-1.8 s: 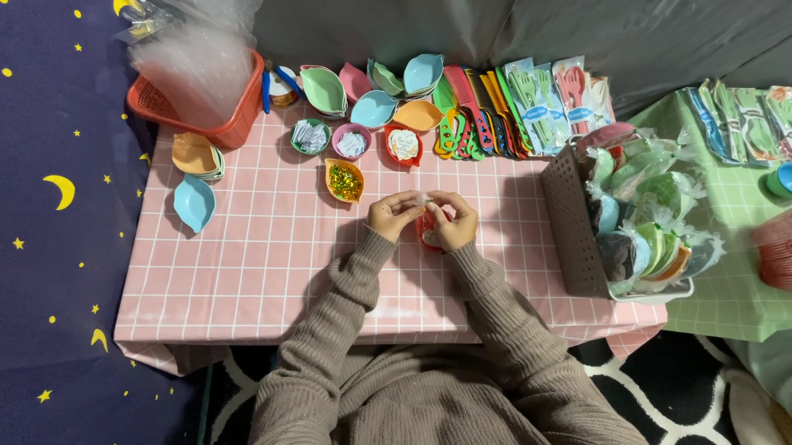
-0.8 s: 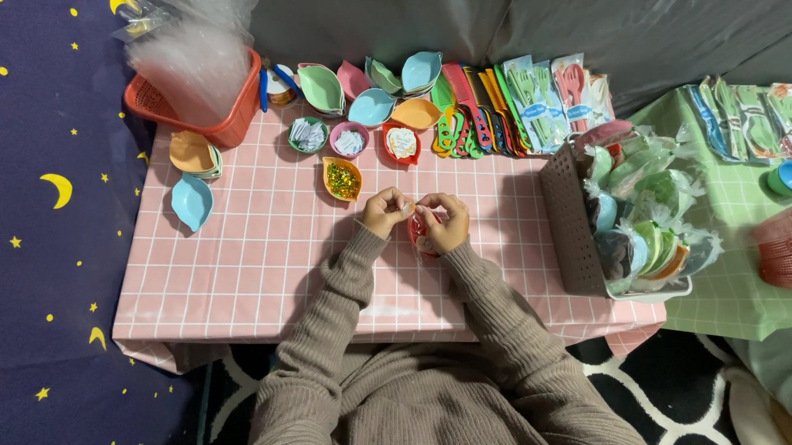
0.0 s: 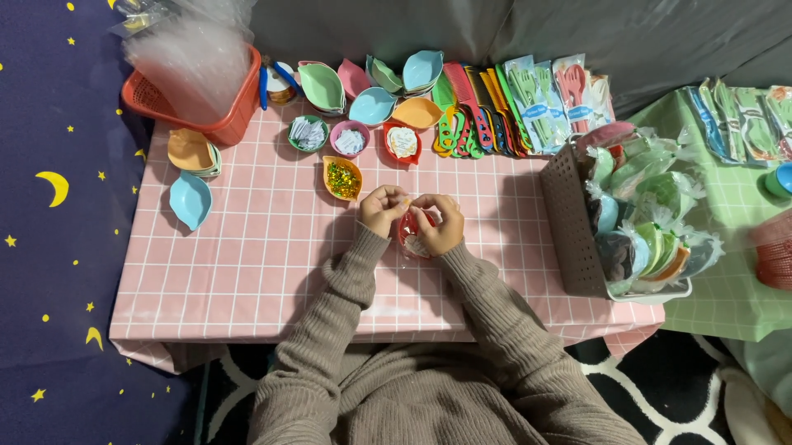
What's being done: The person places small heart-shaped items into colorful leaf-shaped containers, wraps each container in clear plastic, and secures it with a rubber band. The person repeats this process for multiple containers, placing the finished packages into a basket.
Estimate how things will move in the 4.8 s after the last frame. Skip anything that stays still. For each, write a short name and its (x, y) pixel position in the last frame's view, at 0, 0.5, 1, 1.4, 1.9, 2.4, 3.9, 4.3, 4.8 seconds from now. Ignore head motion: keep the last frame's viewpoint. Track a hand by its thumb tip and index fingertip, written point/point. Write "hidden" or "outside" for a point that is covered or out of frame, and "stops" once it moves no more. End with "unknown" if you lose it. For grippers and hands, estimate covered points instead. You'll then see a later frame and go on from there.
left hand: (411, 201)/(405, 193) (412, 201)/(414, 191) (413, 203)/(414, 192) (407, 199)/(406, 191) (402, 202)/(400, 191) (406, 201)/(398, 179) (422, 209)/(420, 206) (418, 212)/(419, 211) (411, 199)/(409, 196)
right hand: (412, 207)/(415, 205) (416, 204)/(420, 202) (418, 199)/(421, 200) (409, 204)/(411, 202) (407, 215)/(406, 216) (413, 214)/(408, 209) (430, 191)/(425, 194) (423, 200)/(422, 195) (412, 218)/(428, 183)

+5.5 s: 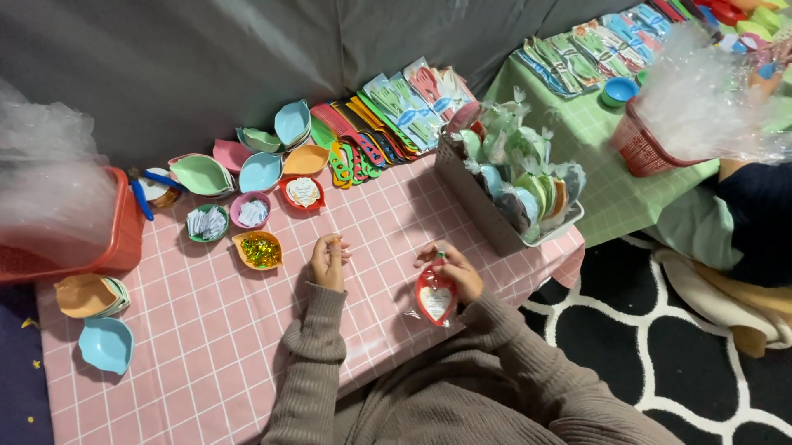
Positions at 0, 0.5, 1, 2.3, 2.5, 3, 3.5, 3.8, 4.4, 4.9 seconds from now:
red leaf dish wrapped in clear plastic: (436, 295) (601, 235) (562, 217) (560, 206) stops
small clear plastic bag: hidden hidden hidden hidden hidden hidden hidden outside (341, 262) (348, 277)
left hand: (334, 241)/(339, 237) (338, 245)/(348, 242) (344, 247)/(351, 249) (312, 277)/(319, 275) (297, 301)/(302, 297) (46, 237)/(11, 246) (39, 218)/(26, 229) outside (316, 252)/(311, 237) (333, 249)/(323, 261)
right hand: (433, 270)/(425, 252) (628, 220)/(631, 214) (578, 174)/(585, 186) (384, 215)/(388, 203) (352, 226)/(349, 213) (361, 227)/(359, 224) (363, 224)/(362, 222) (362, 222)/(360, 224) (351, 231)/(339, 216) (338, 247)/(337, 238)

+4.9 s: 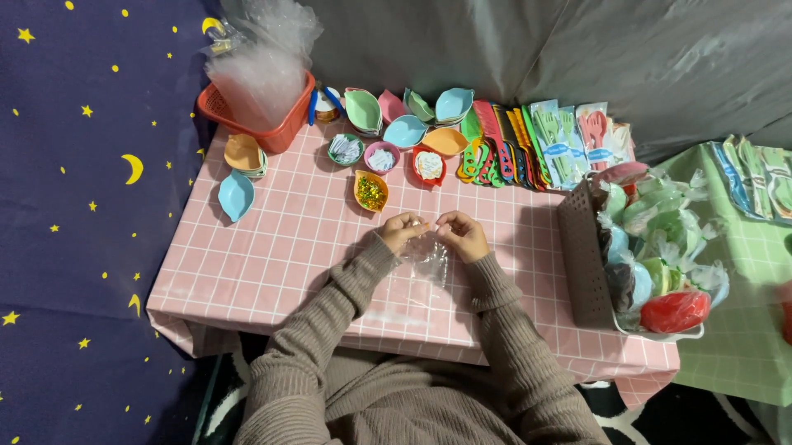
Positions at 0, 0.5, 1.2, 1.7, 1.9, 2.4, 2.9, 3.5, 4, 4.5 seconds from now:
light blue leaf dish: (236, 195) (236, 195) (234, 192) (260, 211) (304, 203) (417, 204) (432, 224) (428, 208) (446, 209) (442, 215)
small clear plastic bag: (427, 256) (428, 258) (438, 258) (441, 260) (441, 260) (442, 265) (450, 263) (443, 252) stops
left hand: (430, 225)/(416, 230) (425, 218)/(418, 233) (243, 198)/(209, 182) (244, 211)/(242, 206) (288, 205)/(289, 184) (404, 189)/(410, 173) (433, 221)/(435, 207) (431, 214)/(422, 191) (447, 224)/(441, 190) (436, 216)/(437, 204)
right hand: (434, 226)/(437, 218) (445, 229)/(447, 236) (448, 224)/(447, 230) (449, 225)/(446, 231) (448, 226)/(447, 231) (441, 236)/(440, 234) (452, 223)/(452, 224) (445, 226)/(447, 225) (455, 215)/(459, 216) (456, 217)/(460, 202)

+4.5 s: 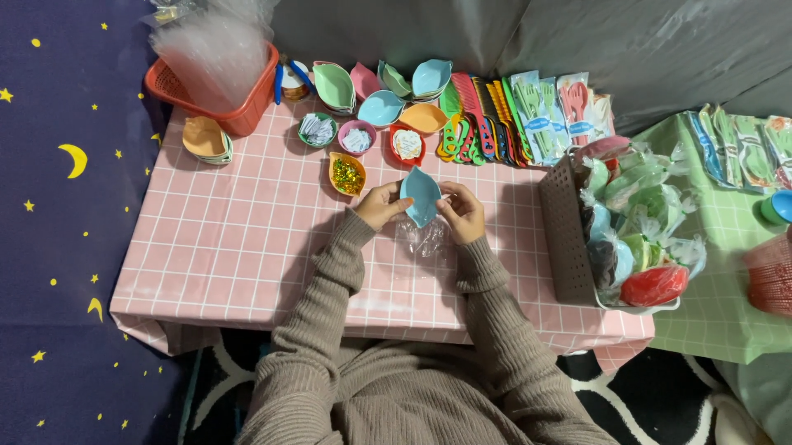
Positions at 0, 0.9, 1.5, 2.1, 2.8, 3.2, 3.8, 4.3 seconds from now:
light blue leaf dish: (421, 197) (390, 213) (388, 215) (390, 218) (407, 203) (417, 199) (429, 202) (423, 213)
small clear plastic bag: (426, 237) (394, 253) (391, 257) (393, 253) (401, 234) (414, 227) (426, 241) (419, 239)
white heart-shaped card: hidden (407, 140) (409, 141) (390, 212) (406, 208) (416, 205) (426, 208) (421, 219)
left hand: (415, 198)/(415, 185) (377, 214)/(375, 200) (386, 211)/(376, 199) (385, 219)/(382, 197) (400, 196)/(401, 184) (413, 180)/(415, 172) (413, 184)/(413, 177) (416, 194)/(414, 180)
right hand: (435, 199)/(439, 183) (409, 151)/(411, 137) (412, 140)/(413, 134) (395, 207)/(394, 201) (421, 205)/(418, 173) (431, 189)/(433, 173) (443, 186)/(439, 172) (433, 184)/(428, 178)

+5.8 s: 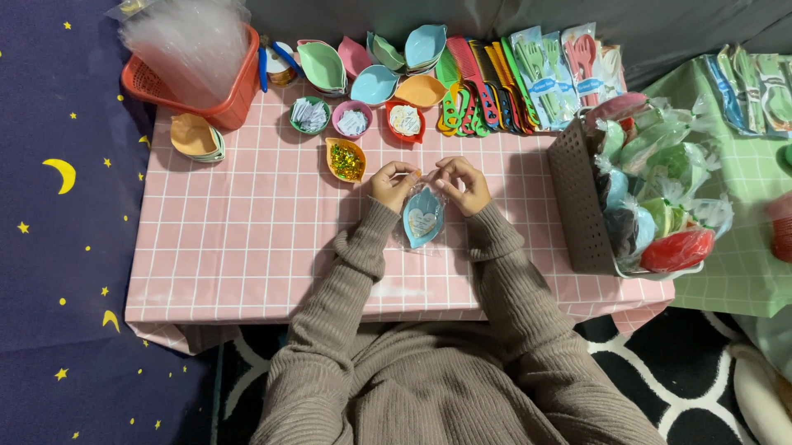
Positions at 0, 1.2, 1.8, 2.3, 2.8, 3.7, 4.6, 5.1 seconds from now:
left hand: (420, 171)/(416, 169) (433, 183)/(431, 180) (432, 183)/(430, 178) (431, 181)/(429, 175) (429, 177)/(426, 176) stops
right hand: (435, 181)/(442, 182) (441, 169)/(451, 156) (459, 157)/(462, 143) (439, 164)/(429, 170) (440, 170)/(430, 177) (432, 174)/(427, 179) (437, 173)/(431, 179) (427, 178)/(425, 182)

